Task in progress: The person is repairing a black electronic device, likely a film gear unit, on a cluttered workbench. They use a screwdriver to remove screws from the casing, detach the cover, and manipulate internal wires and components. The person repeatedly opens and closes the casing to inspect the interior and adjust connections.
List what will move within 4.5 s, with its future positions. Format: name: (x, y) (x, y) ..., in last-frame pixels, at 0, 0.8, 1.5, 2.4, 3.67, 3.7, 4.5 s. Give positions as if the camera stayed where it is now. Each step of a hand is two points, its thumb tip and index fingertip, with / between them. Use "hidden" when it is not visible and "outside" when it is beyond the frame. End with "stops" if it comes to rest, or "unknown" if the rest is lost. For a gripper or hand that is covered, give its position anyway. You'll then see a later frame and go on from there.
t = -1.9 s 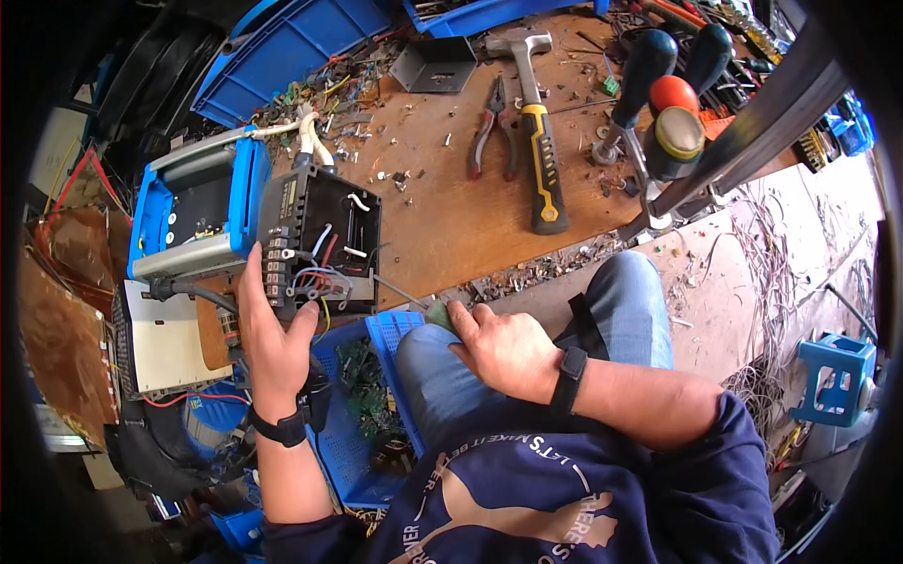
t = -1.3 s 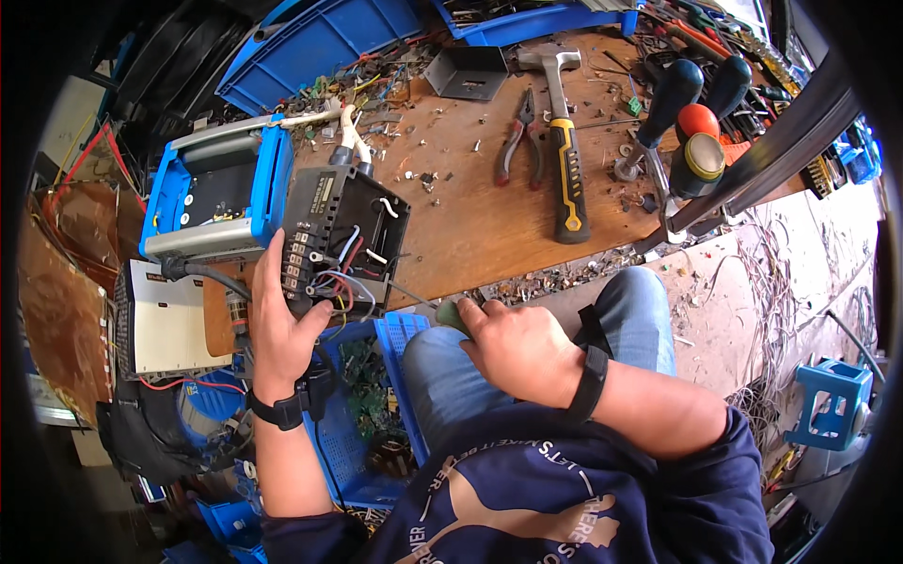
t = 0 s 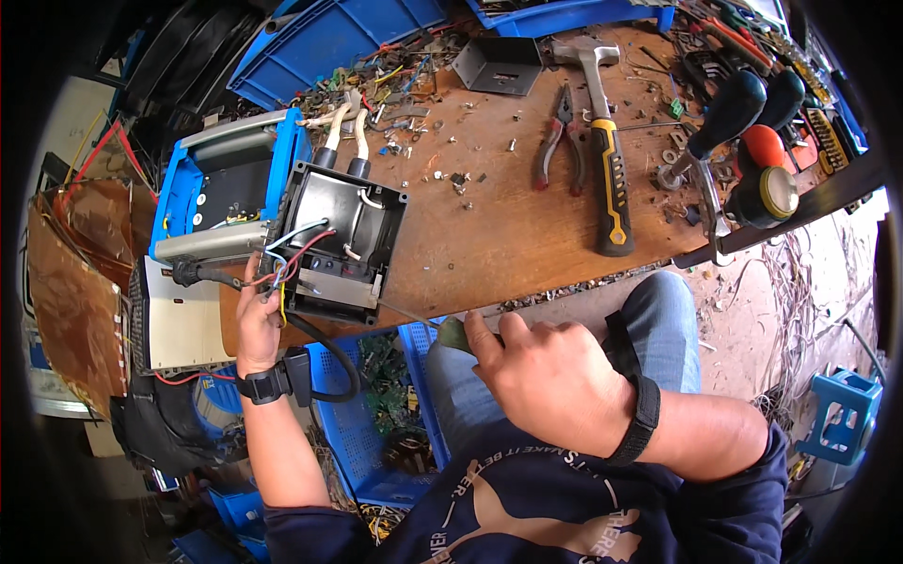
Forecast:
black electronic box with white cables: (339, 243) (332, 254) (326, 260) (330, 264) (351, 248) stops
green-handled screwdriver: (450, 333) (441, 350) (442, 348) (445, 344) (476, 325) (475, 325) (475, 337)
left hand: (271, 291)/(259, 248) (264, 307)/(254, 263) (258, 310)/(255, 271) (262, 311)/(251, 272) (291, 305)/(279, 256) (291, 306)/(278, 256) (291, 300)/(281, 248)
right hand: (497, 367)/(485, 313) (480, 389)/(471, 335) (484, 385)/(472, 332) (484, 388)/(475, 330) (509, 369)/(500, 312) (508, 369)/(499, 311) (509, 375)/(497, 320)

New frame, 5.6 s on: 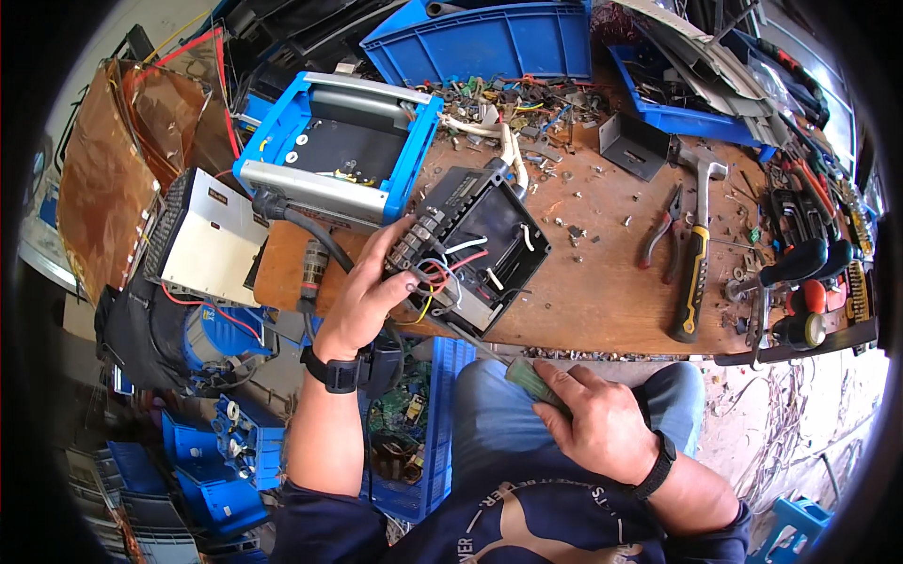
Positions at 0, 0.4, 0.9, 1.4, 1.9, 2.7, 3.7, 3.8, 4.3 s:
black electronic box with white cables: (470, 248) (464, 250) (469, 248) (462, 252) (470, 249) (462, 251) (451, 249) stops
green-handled screwdriver: (521, 374) (537, 349) (519, 322) (504, 261) (588, 296) (561, 270) (545, 303) (547, 307) (552, 311)
left hand: (407, 275)/(404, 220) (388, 263)/(392, 215) (395, 263)/(395, 215) (408, 280)/(405, 220) (401, 272)/(402, 216) (390, 278)/(395, 222) (376, 267)/(375, 221) stops
right hand: (543, 412)/(544, 364) (560, 396)/(566, 346) (550, 374)/(554, 321) (558, 289)/(553, 253) (623, 327)/(624, 290) (606, 296)/(607, 262) (577, 331)/(582, 298) (577, 332)/(583, 299) (580, 337)/(588, 306)

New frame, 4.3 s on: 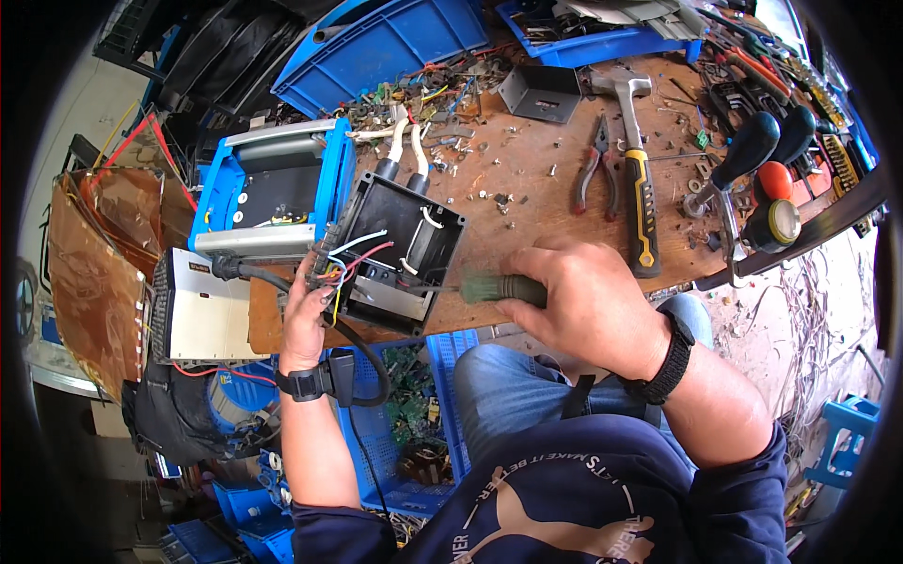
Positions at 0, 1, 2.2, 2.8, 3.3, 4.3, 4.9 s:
green-handled screwdriver: (478, 288) (480, 310) (485, 313) (488, 310) (494, 316) (527, 161) (503, 183)
left hand: (322, 289)/(317, 252) (313, 288)/(303, 254) (341, 275)/(341, 234) (340, 274)/(344, 235) (337, 278)/(337, 234) (359, 290)/(344, 240) (381, 301)/(346, 242)
right hand: (516, 306)/(517, 272) (508, 346)/(513, 313) (520, 339)/(514, 302) (520, 341)/(514, 303) (527, 344)/(526, 305) (546, 175)/(547, 164) (441, 235)/(445, 237)

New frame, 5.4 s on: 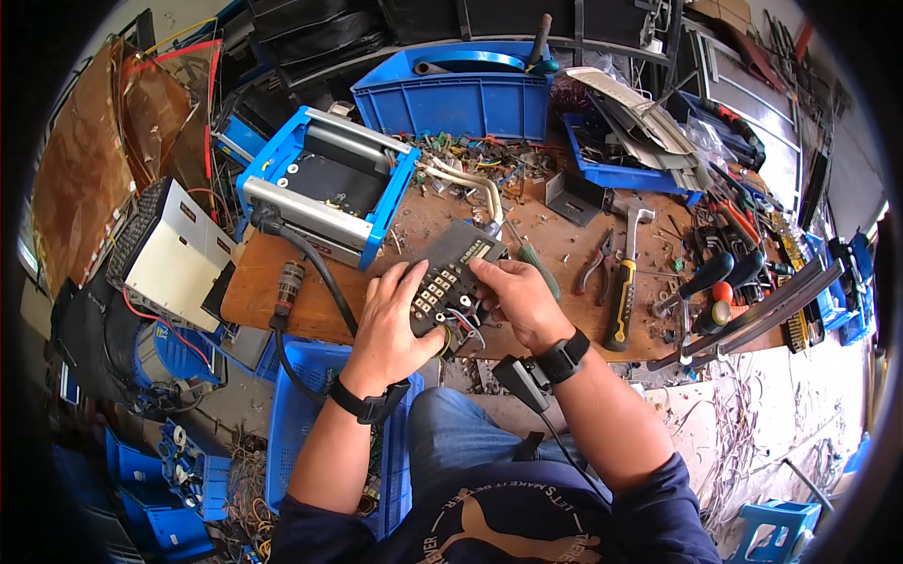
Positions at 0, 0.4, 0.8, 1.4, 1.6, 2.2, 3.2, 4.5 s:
black electronic box with white cables: (454, 279) (444, 284) (448, 286) (501, 323) (497, 330) (510, 336) (513, 334) (456, 310)
left hand: (432, 330)/(423, 262) (377, 281)/(382, 263) (417, 308)/(391, 274) (510, 390)/(455, 310) (430, 363)/(408, 329) (433, 355)/(462, 360) (437, 351)/(470, 361) (408, 371)/(394, 339)
right hand: (475, 257)/(474, 280) (467, 260)/(473, 281) (481, 271)/(482, 287) (540, 323)/(528, 324) (549, 332)/(536, 337) (570, 334)/(542, 340) (572, 319)/(551, 324) (520, 274)/(501, 302)

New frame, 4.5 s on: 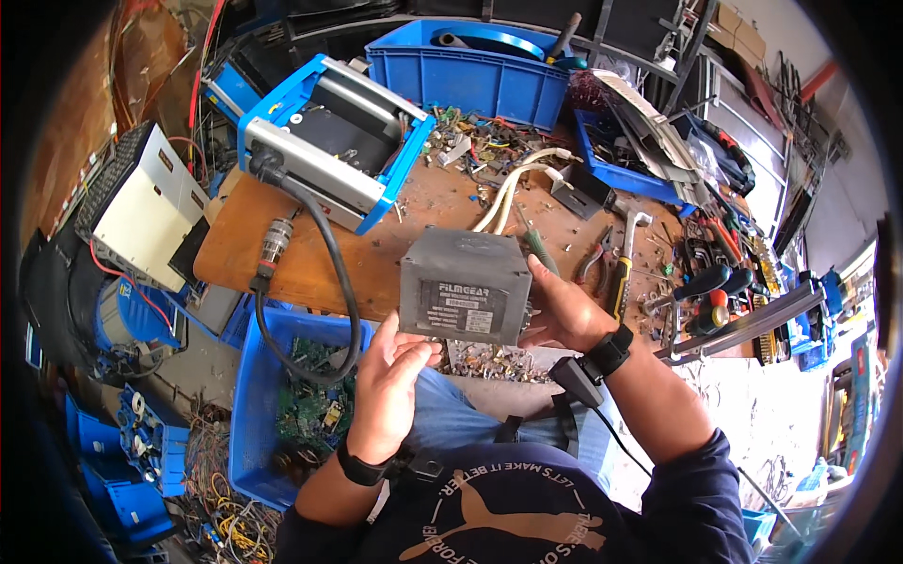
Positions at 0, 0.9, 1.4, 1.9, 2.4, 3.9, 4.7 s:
black electronic box with white cables: (464, 286) (473, 277) (466, 269) (448, 245) (443, 225) (476, 188) (481, 206)
left hand: (417, 346)/(395, 311) (421, 330)/(424, 292) (424, 330)/(398, 283) (440, 295)/(398, 212) (432, 266)/(416, 176) (459, 210)/(456, 134) (472, 253)/(471, 167)
right hand: (532, 257)/(503, 283) (506, 327)/(517, 239) (518, 308)/(502, 226) (509, 272)/(475, 194) (479, 241)/(436, 189) (507, 193)/(479, 145) (523, 243)/(492, 169)

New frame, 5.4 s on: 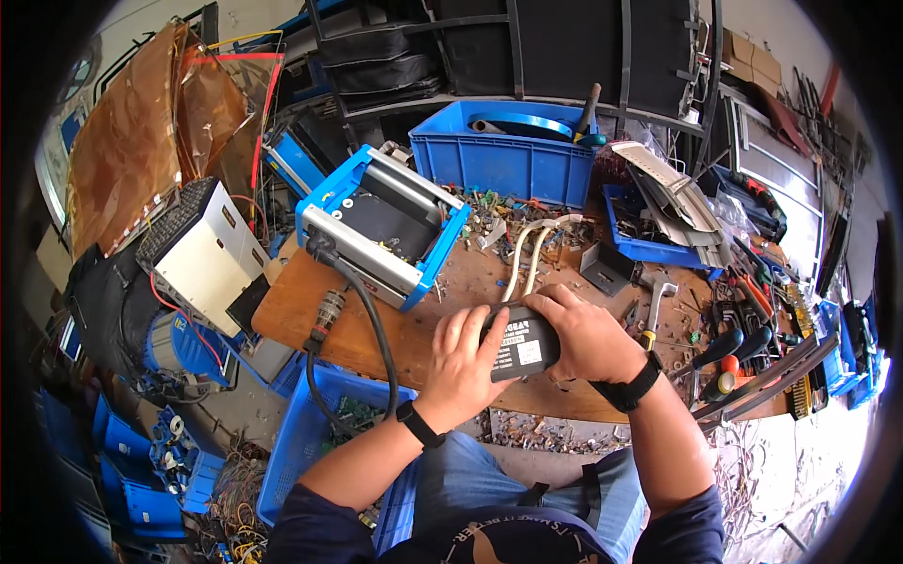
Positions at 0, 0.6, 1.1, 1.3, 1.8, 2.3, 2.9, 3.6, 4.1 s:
left hand: (511, 375)/(506, 311) (439, 387)/(475, 394) (457, 373)/(492, 381) (460, 377)/(493, 383) (492, 393)/(475, 313) (494, 385)/(490, 312) (495, 384)/(490, 312) (488, 373)/(491, 314) (505, 385)/(494, 315)
right hand: (554, 358)/(529, 299) (559, 388)/(543, 324) (557, 398)/(542, 334) (557, 397)/(542, 335) (564, 365)/(538, 306) (542, 391)/(540, 341) (503, 396)/(505, 390) (498, 393)/(501, 384) (514, 373)/(516, 368)

